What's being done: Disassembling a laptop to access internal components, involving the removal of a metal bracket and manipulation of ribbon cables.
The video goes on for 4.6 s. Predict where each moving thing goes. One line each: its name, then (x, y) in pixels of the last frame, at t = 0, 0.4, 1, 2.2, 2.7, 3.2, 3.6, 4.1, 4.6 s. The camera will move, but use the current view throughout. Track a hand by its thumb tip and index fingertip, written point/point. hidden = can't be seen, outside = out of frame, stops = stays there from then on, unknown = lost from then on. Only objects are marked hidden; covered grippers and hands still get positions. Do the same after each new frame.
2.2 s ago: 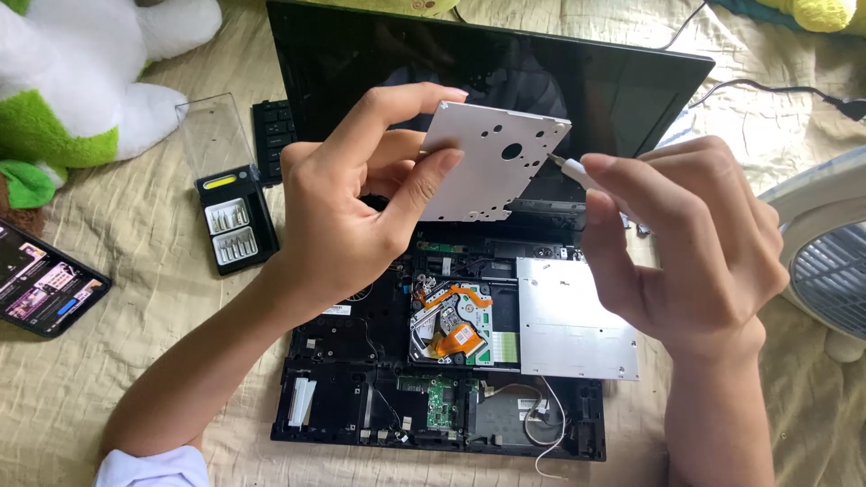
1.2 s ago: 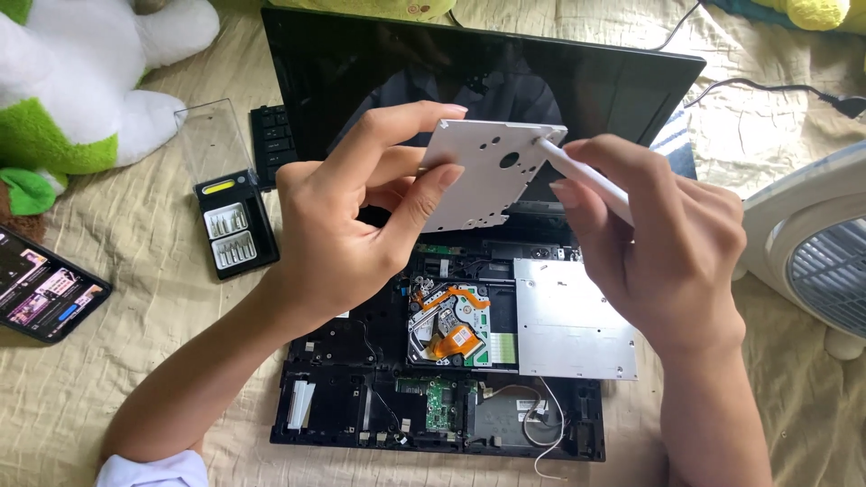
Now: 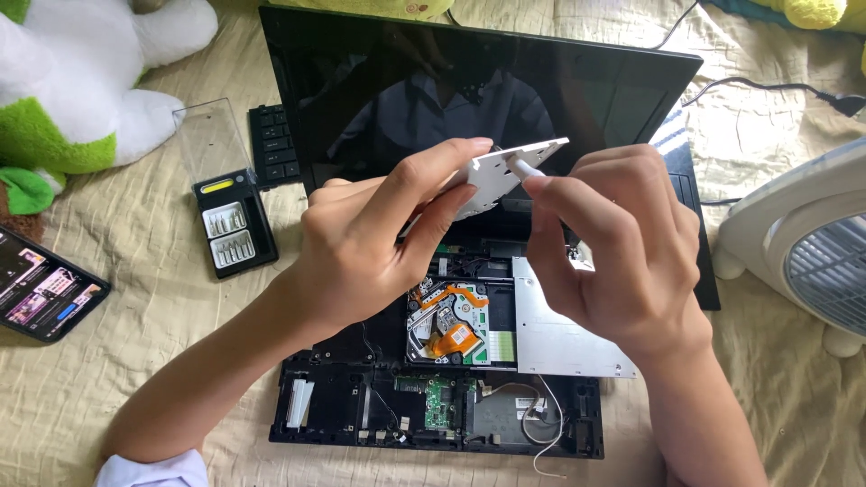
silver perforated metal plate: (498, 176) (495, 167) (461, 151) (492, 172) (463, 146) (437, 129) (445, 139) (439, 135) (418, 112)
white precision screwdriver: (536, 180) (522, 163) (517, 165) (515, 173) (528, 180) (547, 208) (546, 204) (524, 187) (543, 202)
left hand: (467, 191)/(475, 149) (463, 178)/(467, 135) (436, 144)/(430, 100) (468, 185)/(473, 141) (435, 141)/(427, 99) (401, 110)/(384, 63) (404, 122)/(382, 73) (401, 121)/(378, 78) (384, 96)/(358, 59)
right hand: (548, 191)/(542, 180) (543, 195)/(533, 157) (537, 188)/(526, 170) (537, 188)/(525, 164) (549, 189)/(543, 178) (544, 194)/(536, 167) (542, 192)/(539, 171) (533, 190)/(523, 160) (541, 197)/(535, 167)

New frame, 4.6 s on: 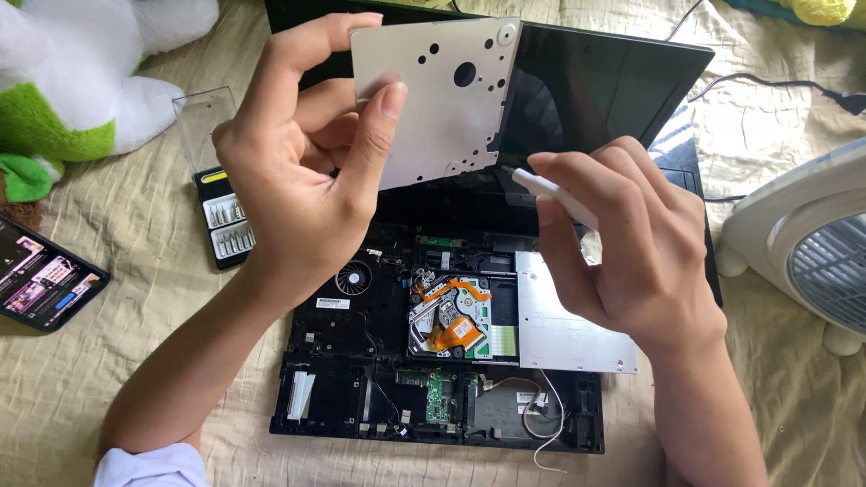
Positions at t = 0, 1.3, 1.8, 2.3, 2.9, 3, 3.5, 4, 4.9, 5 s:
silver perforated metal plate: (430, 100) (434, 106) (431, 103) (451, 122) (452, 121) (453, 124) (429, 105) (447, 128) (445, 116) (441, 109)
white precision screwdriver: (555, 195) (534, 183) (526, 183) (516, 186) (515, 186) (507, 179) (511, 200) (520, 210) (509, 186) (504, 174)
left hand: (395, 82)/(369, 44) (400, 90)/(375, 48) (395, 85)/(369, 42) (414, 109)/(395, 66) (416, 105)/(398, 59) (416, 107)/(398, 61) (389, 89)/(344, 68) (407, 116)/(380, 68) (402, 112)/(372, 60) (398, 114)/(362, 59)
right hand: (552, 190)/(548, 158) (546, 181)/(534, 168) (552, 186)/(532, 175) (521, 196)/(512, 173) (523, 190)/(512, 177) (518, 192)/(514, 174) (528, 216)/(525, 200) (529, 232)/(526, 186) (529, 203)/(514, 189) (528, 195)/(510, 178)

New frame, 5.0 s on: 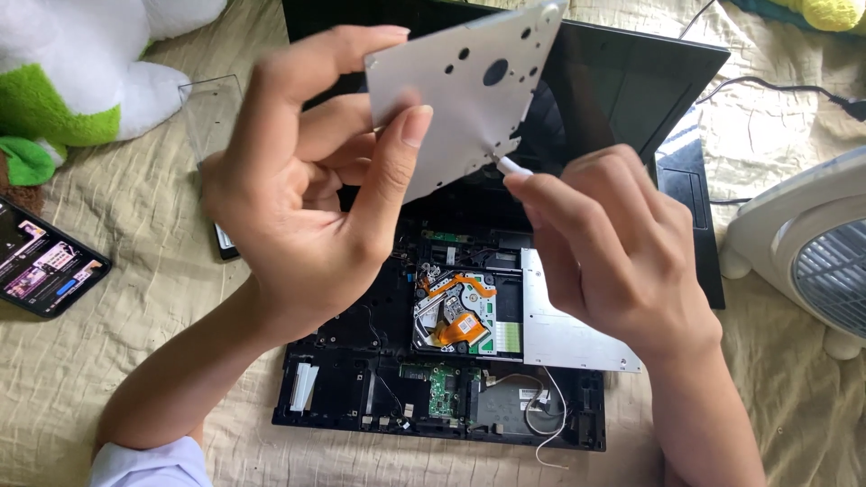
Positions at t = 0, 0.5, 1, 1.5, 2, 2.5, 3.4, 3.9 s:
silver perforated metal plate: (461, 103) (550, 193) (507, 132) (474, 97) (490, 116) (512, 127) (450, 95) (489, 119)
white precision screwdriver: (517, 172) (541, 177) (542, 184) (534, 198) (534, 195) (541, 186) (517, 186) (526, 195)
left hand: (418, 107)/(385, 50) (448, 280)/(462, 250) (413, 193)/(440, 148) (420, 142)/(375, 129) (430, 173)/(375, 154) (453, 191)/(413, 176) (409, 116)/(352, 134) (444, 165)/(408, 138)
right hand: (541, 193)/(523, 175) (574, 194)/(570, 187) (549, 214)/(554, 197) (538, 223)/(533, 215) (538, 221)/(536, 212) (551, 199)/(549, 191) (546, 214)/(524, 194) (550, 222)/(553, 198)

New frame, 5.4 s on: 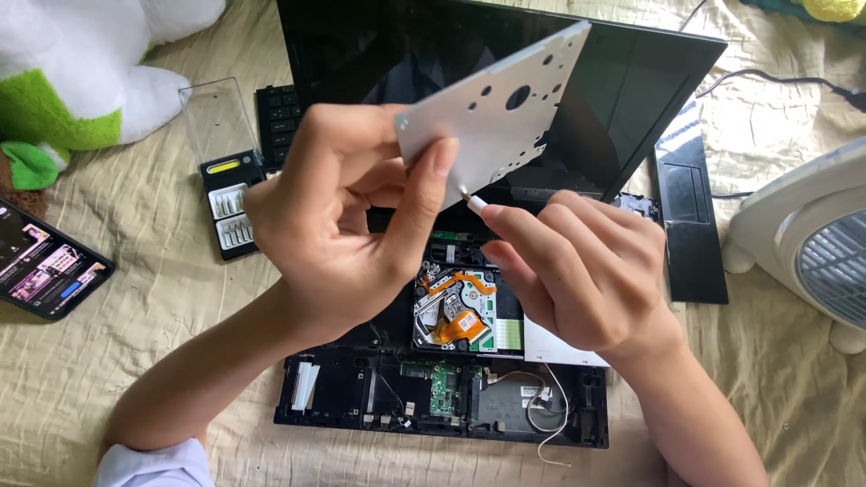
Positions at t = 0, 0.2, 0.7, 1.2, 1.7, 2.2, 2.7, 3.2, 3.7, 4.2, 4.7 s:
silver perforated metal plate: (487, 118) (494, 119) (467, 99) (444, 89) (487, 117) (360, 28) (254, 53) (288, 124) stops
white precision screwdriver: (483, 208) (486, 207) (482, 199) (536, 172) (539, 176) (523, 169) (508, 176) (516, 171) (521, 218) (522, 205) (506, 239)
left hand: (445, 150)/(413, 132) (451, 154)/(419, 139) (426, 128)/(385, 116) (405, 101)/(359, 108) (439, 145)/(413, 119) outside/(302, 32) (218, 18)/outside (235, 24)/(234, 44) (302, 64)/(332, 41) (460, 308)/(472, 223) (435, 357)/(479, 256)
right hand: (495, 252)/(497, 205) (491, 229)/(494, 206) (489, 219)/(481, 201) (551, 185)/(538, 171) (542, 190)/(543, 169) (538, 179)/(527, 176) (529, 185)/(513, 188) (512, 174)/(517, 181) (494, 221)/(513, 229) (489, 224)/(515, 218) (480, 255)/(492, 253)

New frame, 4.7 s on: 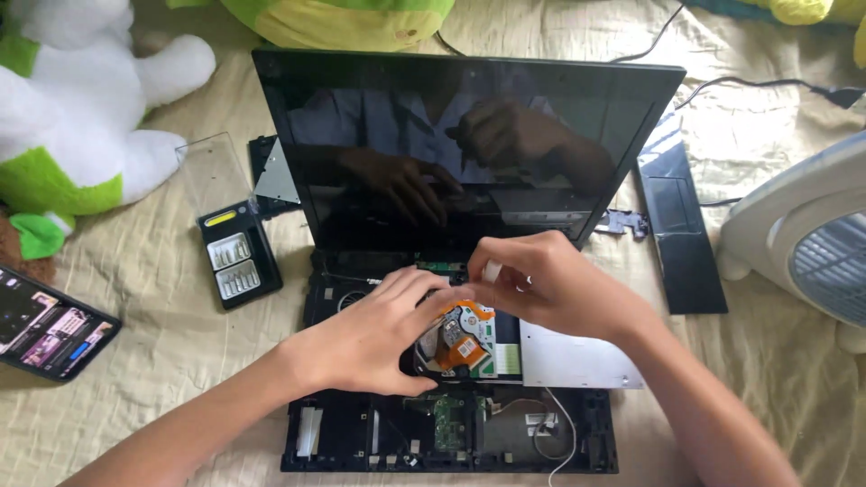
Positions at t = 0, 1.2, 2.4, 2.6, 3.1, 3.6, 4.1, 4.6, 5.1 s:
white precision screwdriver: (491, 273) (490, 251) (486, 253) (489, 254) (479, 265) (480, 267) (475, 266) (462, 270) (472, 263)
optical drive with orange ribbon cable: (521, 334) (493, 299) stops
left hand: (435, 392)/(469, 288) (406, 354)/(421, 273) (427, 349)/(441, 296) (428, 344)/(446, 295) (432, 357)/(454, 309) (432, 363)/(457, 310) (431, 358)/(460, 306) stops
right hand: (467, 291)/(479, 288) (471, 243)/(479, 251) (468, 243)/(470, 248) (480, 232)/(492, 247) (475, 247)/(487, 256) (476, 251)/(488, 259) (467, 257)/(482, 262) (465, 266)/(456, 239) (458, 268)/(466, 246)

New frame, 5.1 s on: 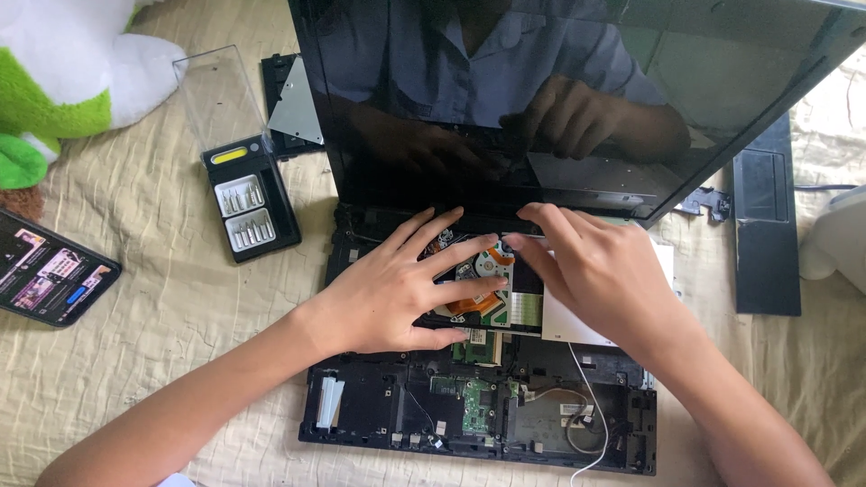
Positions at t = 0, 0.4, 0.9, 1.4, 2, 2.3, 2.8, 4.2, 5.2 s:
white precision screwdriver: (530, 241) (531, 238) (520, 224) (526, 229) (526, 234) (533, 235) (527, 232) (530, 224) (539, 239)
right hand: (513, 245)/(525, 220) (522, 232)/(526, 220) (511, 229)/(513, 196) (518, 232)/(536, 221) (525, 233)/(535, 233) (519, 241)/(549, 214) (524, 233)/(525, 215) (531, 226)/(526, 207) (532, 229)/(518, 196)

